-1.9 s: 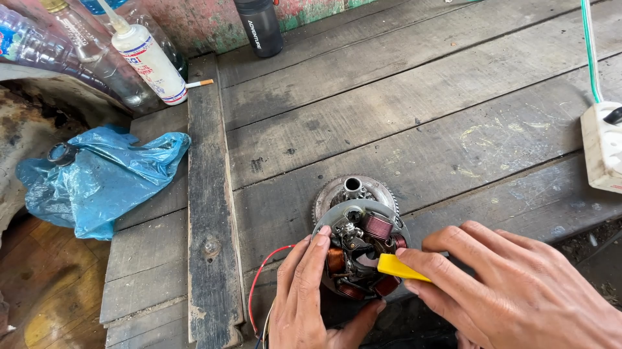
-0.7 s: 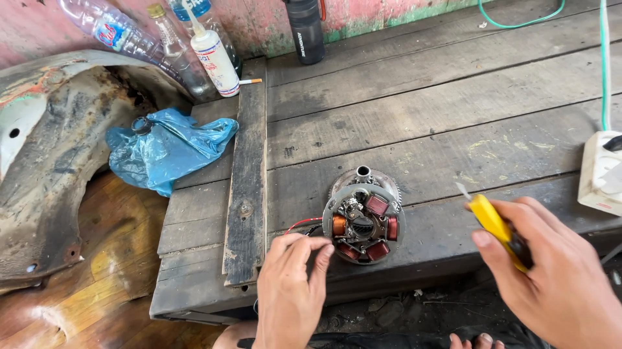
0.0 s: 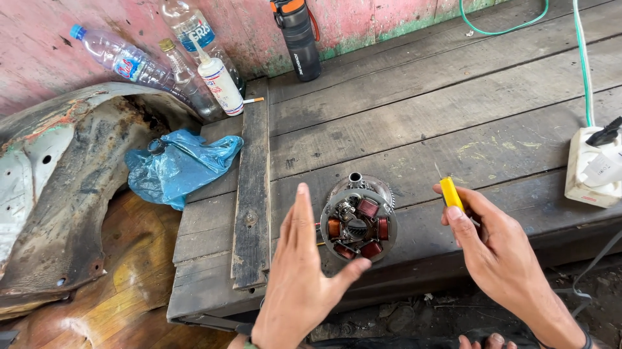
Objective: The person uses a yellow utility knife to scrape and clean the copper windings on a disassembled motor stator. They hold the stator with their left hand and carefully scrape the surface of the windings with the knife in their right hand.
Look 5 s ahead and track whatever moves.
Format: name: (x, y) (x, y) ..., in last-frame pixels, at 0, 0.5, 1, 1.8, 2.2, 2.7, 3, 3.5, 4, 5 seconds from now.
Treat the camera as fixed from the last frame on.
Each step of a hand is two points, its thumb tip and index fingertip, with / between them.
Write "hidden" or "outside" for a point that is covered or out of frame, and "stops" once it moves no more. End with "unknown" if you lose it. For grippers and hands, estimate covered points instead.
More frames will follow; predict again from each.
yellow utility knife: (454, 202) (465, 212) (472, 221) (420, 263) (414, 260) (411, 265) (411, 269) stops
left hand: (371, 262)/(298, 188) (396, 255)/(351, 183) (377, 263)/(359, 193) (382, 253)/(366, 192) (381, 251)/(366, 191) (380, 251)/(366, 191) (381, 252)/(367, 191) (379, 255)/(367, 189) stops
right hand: (452, 210)/(436, 190) (462, 225)/(457, 205) (467, 233)/(463, 209) (417, 281)/(415, 249) (410, 276)/(403, 248) (407, 283)/(402, 259) (408, 285)/(402, 262) (406, 285)/(401, 261) stops

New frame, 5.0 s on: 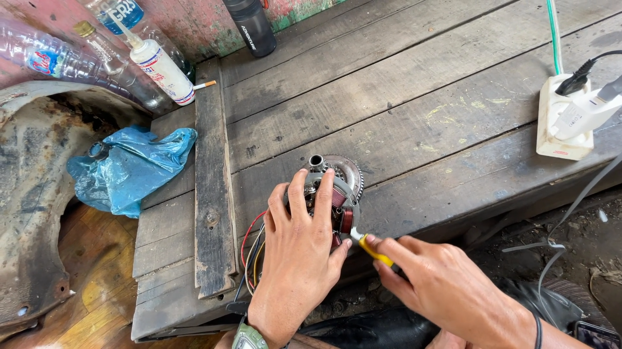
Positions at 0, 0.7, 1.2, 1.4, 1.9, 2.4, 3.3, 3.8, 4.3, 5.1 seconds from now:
yellow utility knife: (379, 252) (372, 256) (371, 253) (371, 253) (370, 252) (365, 250) (359, 253) (364, 254) stops
motor stator with copper windings: (320, 208) (320, 208) (320, 209) (320, 209) (320, 210) (314, 216) (314, 220) stops
left hand: (347, 243)/(328, 174) (336, 247)/(329, 172) (336, 248)/(329, 173) (337, 248)/(328, 173) (338, 251)/(324, 167) (338, 250)/(286, 182) (338, 256)/(282, 188) stops
right hand: (376, 269)/(372, 247) (373, 271)/(364, 251) (371, 269)/(363, 247) (371, 270)/(363, 248) (375, 265)/(360, 246) (373, 265)/(357, 242) (367, 262)/(353, 244) (371, 263)/(357, 245) stops

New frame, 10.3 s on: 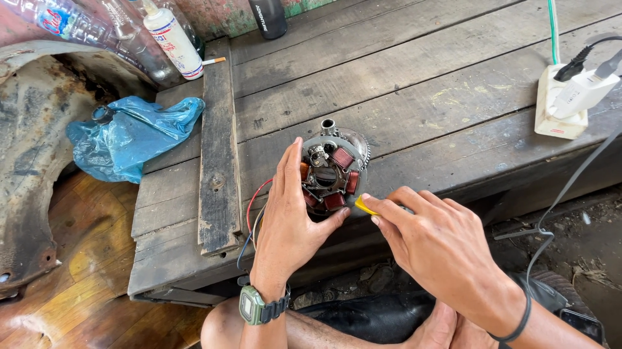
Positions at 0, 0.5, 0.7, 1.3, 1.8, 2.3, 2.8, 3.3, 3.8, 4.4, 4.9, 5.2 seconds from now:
right hand: (377, 218)/(365, 200) (376, 217)/(364, 201) (378, 219)/(365, 203) (375, 218)/(363, 200) (374, 219)/(362, 201) (374, 220)/(364, 202) (375, 220)/(364, 203) (376, 218)/(366, 200) (381, 219)/(368, 201) (377, 227)/(365, 209) (373, 231)/(363, 209) (374, 231)/(362, 210)

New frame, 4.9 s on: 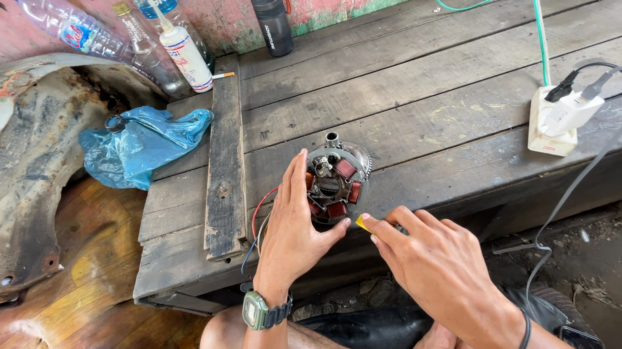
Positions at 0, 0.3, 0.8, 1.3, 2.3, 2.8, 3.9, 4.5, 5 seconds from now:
right hand: (374, 239)/(365, 218) (375, 239)/(364, 219) (377, 237)/(367, 220) (381, 237)/(368, 219) (380, 246)/(369, 221) (377, 248)/(367, 224) (382, 242)/(374, 217) (377, 250)/(369, 223) (385, 240)/(380, 215)

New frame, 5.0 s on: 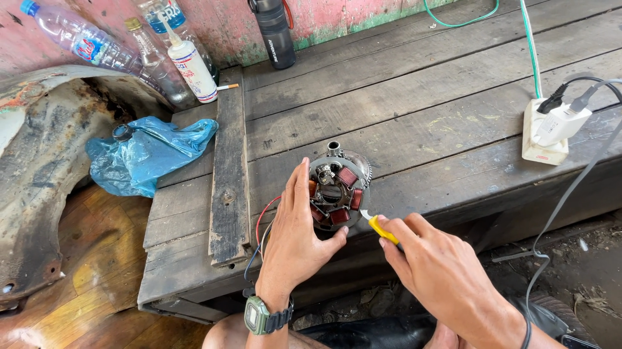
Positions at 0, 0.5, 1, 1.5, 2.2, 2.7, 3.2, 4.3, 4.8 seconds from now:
yellow utility knife: (386, 232) (394, 233) (415, 239) (420, 245) (409, 241) (411, 241) (410, 238) (383, 234) (383, 228)
left hand: (346, 230)/(304, 160) (345, 230)/(304, 160) (344, 229)/(304, 161) (345, 230)/(306, 160) (337, 242)/(312, 164) (350, 232)/(340, 162) (369, 215)/(331, 159) (345, 229)/(318, 164) (344, 230)/(318, 164)
right hand: (385, 246)/(380, 221) (391, 243)/(384, 223) (420, 233)/(416, 239) (428, 242)/(433, 250) (401, 251)/(399, 229) (403, 252)/(400, 231) (403, 250)/(402, 227) (378, 245)/(382, 227) (379, 239)/(383, 224)

